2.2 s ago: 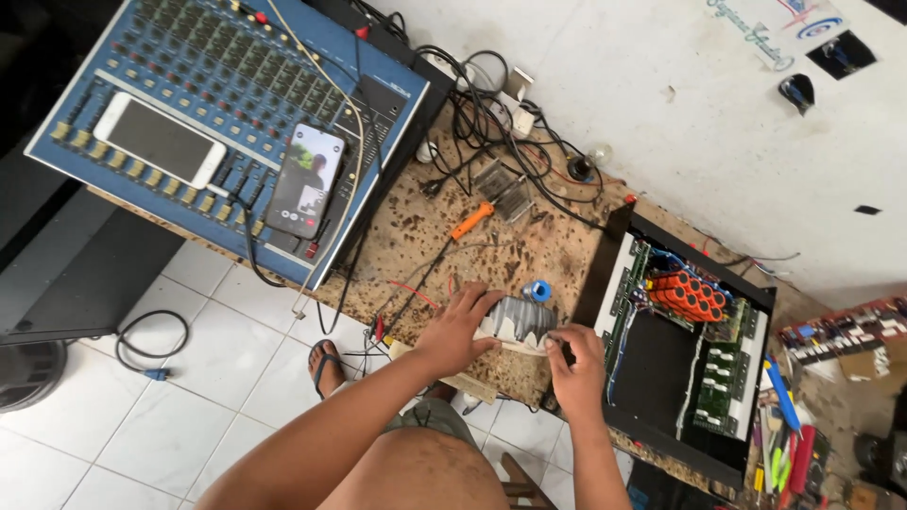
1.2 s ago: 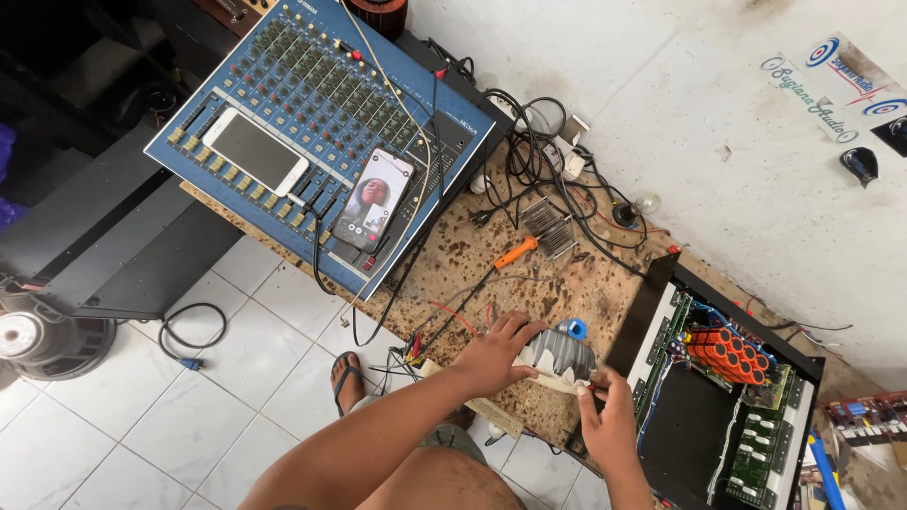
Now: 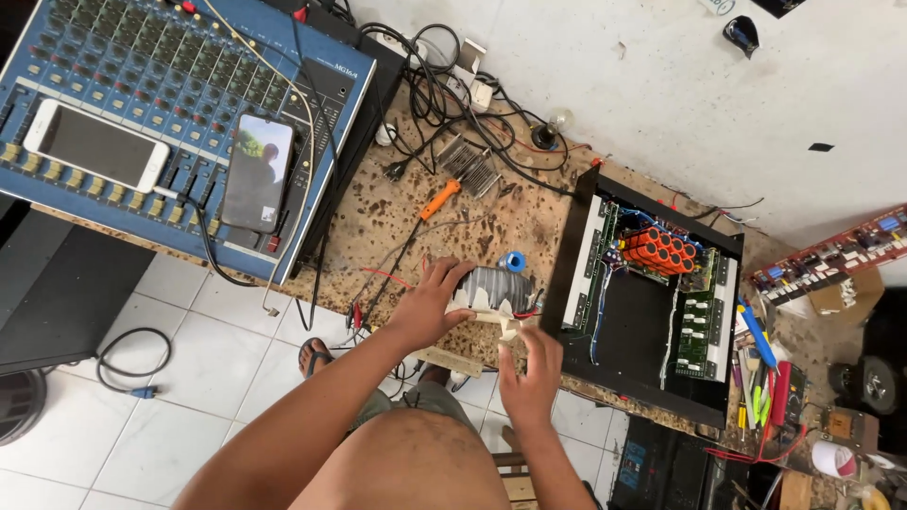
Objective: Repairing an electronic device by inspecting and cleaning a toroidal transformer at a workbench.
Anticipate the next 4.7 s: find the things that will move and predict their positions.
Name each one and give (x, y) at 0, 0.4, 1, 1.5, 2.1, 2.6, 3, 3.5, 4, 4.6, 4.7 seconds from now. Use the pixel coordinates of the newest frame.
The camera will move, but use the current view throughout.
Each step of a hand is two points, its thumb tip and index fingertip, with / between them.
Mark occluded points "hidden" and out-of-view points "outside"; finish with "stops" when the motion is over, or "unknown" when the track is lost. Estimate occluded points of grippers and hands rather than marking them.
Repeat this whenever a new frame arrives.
gray toroidal transformer with masking tape: (490, 296) (487, 295) (484, 296) (484, 296) (489, 294) (481, 291) (475, 292) (475, 290) (457, 294) stops
left hand: (473, 313)/(471, 263) (472, 315)/(471, 266) (473, 315)/(471, 263) (469, 319)/(469, 267) (471, 318)/(472, 267) (470, 317)/(472, 267) (470, 320)/(472, 268) (470, 321)/(471, 269) (276, 249)/(276, 259) (240, 222)/(206, 233) (238, 222)/(205, 233)
right hand: (503, 347)/(514, 331) (498, 320)/(501, 307) (505, 318)/(506, 301) (511, 311)/(513, 299) (497, 345)/(504, 344) (479, 312)/(489, 292) (480, 307)/(488, 299) (480, 299)/(487, 295) stops

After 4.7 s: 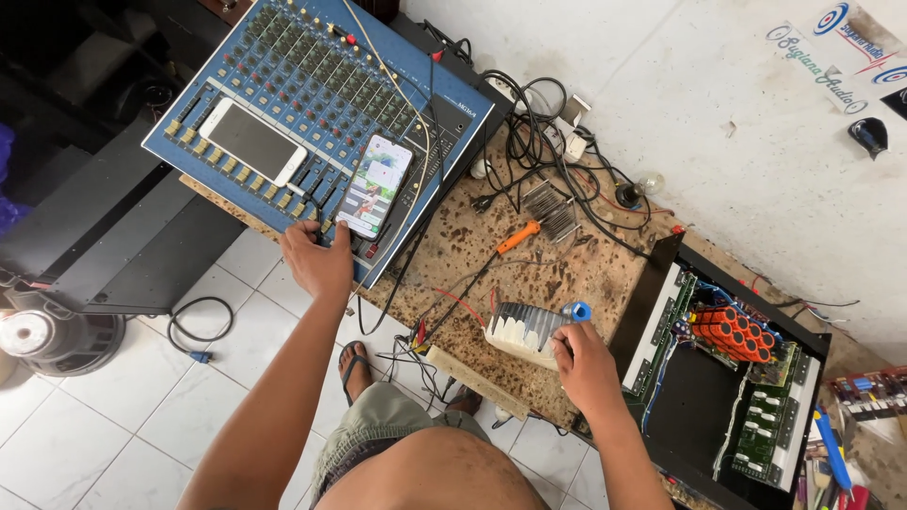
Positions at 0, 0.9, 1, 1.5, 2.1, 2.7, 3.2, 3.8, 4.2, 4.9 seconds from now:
gray toroidal transformer with masking tape: (526, 331) (528, 332) (528, 334) (534, 332) (561, 343) (560, 339) (561, 338) (560, 340) (550, 337) (548, 337)
left hand: (346, 227)/(317, 231) (330, 224)/(320, 234) (331, 225)/(320, 233) (509, 365)/(520, 304) (529, 355)/(550, 315) (536, 353)/(541, 330) (532, 337)/(532, 330) (532, 338)/(529, 332) (520, 354)/(517, 349) (517, 329)/(524, 319)
right hand: (555, 342)/(560, 343) (556, 345)/(559, 344) (556, 345)/(560, 343) (558, 347)/(562, 351) (560, 400)/(578, 389) (545, 376)/(559, 375) (579, 368)/(583, 347) (573, 376)/(582, 344) (572, 377)/(582, 326) (570, 377)/(582, 325)

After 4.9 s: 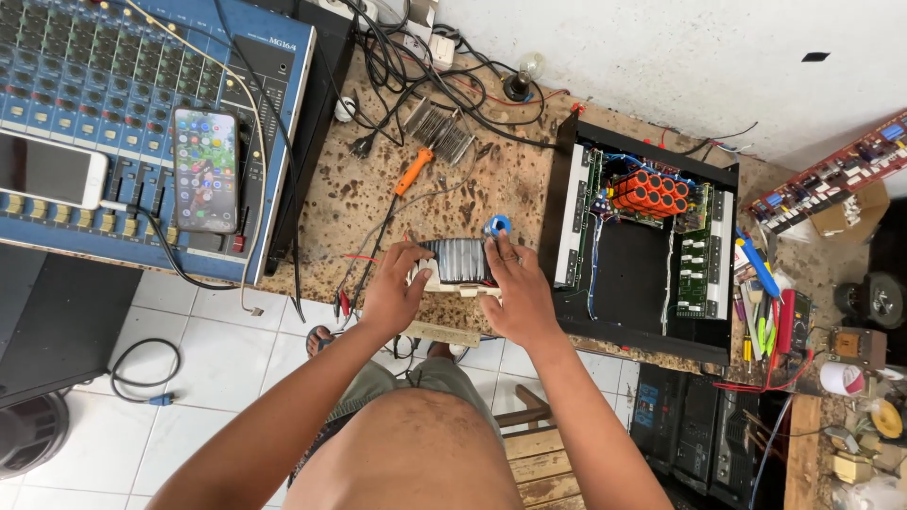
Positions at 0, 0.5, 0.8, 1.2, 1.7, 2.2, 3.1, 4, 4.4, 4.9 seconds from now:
gray toroidal transformer with masking tape: (458, 264) (457, 261) (459, 263) (460, 261) (456, 262) (455, 260) (454, 264) (453, 264) (476, 263) (485, 268)
left hand: (424, 266)/(429, 254) (428, 270)/(425, 261) (427, 268)/(423, 264) (427, 264)/(423, 269) (422, 307)/(420, 307) (418, 262)/(420, 258) (418, 271)/(415, 274) (419, 283)/(420, 271) (463, 277)/(475, 237) (479, 288)/(494, 246)
right hand: (492, 294)/(487, 240) (493, 296)/(487, 239) (493, 297)/(487, 240) (493, 296)/(487, 238) (494, 295)/(487, 239) (493, 295)/(486, 239) (490, 298)/(486, 239) (491, 305)/(497, 240) (493, 287)/(481, 298) (488, 293)/(480, 292)

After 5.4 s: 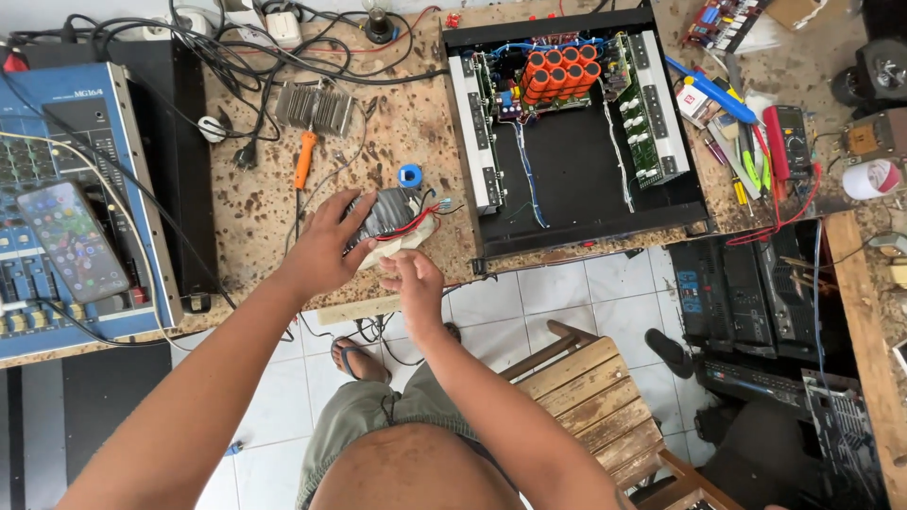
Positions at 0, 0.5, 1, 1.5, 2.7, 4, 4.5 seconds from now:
gray toroidal transformer with masking tape: (387, 222) (381, 226) (364, 229) (372, 222) (360, 228) (362, 229) (363, 236)
left hand: (374, 243)/(375, 196) (412, 234)/(405, 203) (410, 222)/(389, 189) (397, 230)/(376, 198) (358, 239)/(343, 209) stops
right hand: (399, 250)/(391, 251) (433, 231)/(432, 230) (422, 208)/(411, 196) (395, 213)/(395, 205) (395, 205)/(382, 203) (392, 230)/(395, 224) (405, 275)/(405, 280)

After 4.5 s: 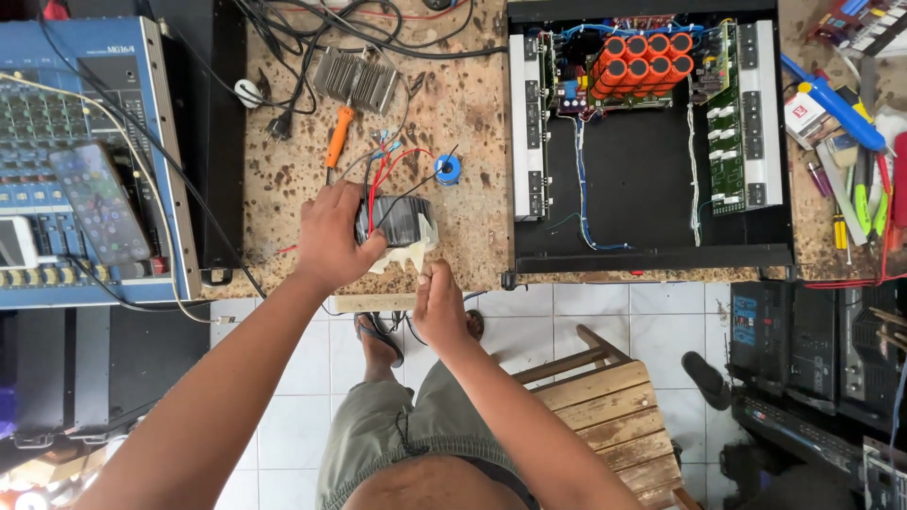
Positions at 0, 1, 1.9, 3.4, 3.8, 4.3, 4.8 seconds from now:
left hand: (381, 235)/(366, 198) (415, 250)/(372, 179) (386, 208)/(365, 200) (383, 211)/(366, 200) (382, 212)/(364, 201) (391, 217)/(369, 194) (364, 217)/(350, 196)
right hand: (426, 273)/(426, 277) (404, 256)/(391, 258) (437, 216)/(430, 208) (427, 249)/(429, 237) (415, 278)/(413, 263) (449, 275)/(439, 264) (419, 243)/(414, 216)

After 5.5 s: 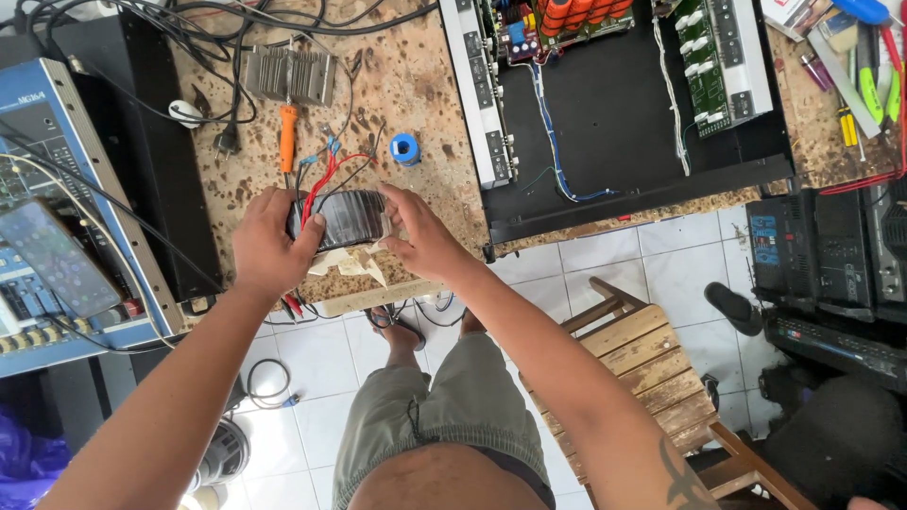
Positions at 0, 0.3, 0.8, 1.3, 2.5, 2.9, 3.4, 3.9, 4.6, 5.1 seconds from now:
left hand: (318, 219)/(301, 199) (316, 220)/(299, 200) (314, 220)/(299, 204) (315, 221)/(301, 204) (328, 210)/(306, 196) (351, 231)/(316, 194) (348, 247)/(312, 195) (344, 241)/(318, 194) (345, 254)/(314, 198) (347, 259)/(314, 198)
right hand: (383, 237)/(383, 188) (392, 222)/(392, 180) (398, 246)/(392, 228) (387, 253)/(393, 242) (368, 311)/(384, 293) (347, 250)/(355, 255) (341, 299)/(347, 308) (341, 262)/(304, 275) (336, 299)/(332, 293) (370, 270)/(384, 250)

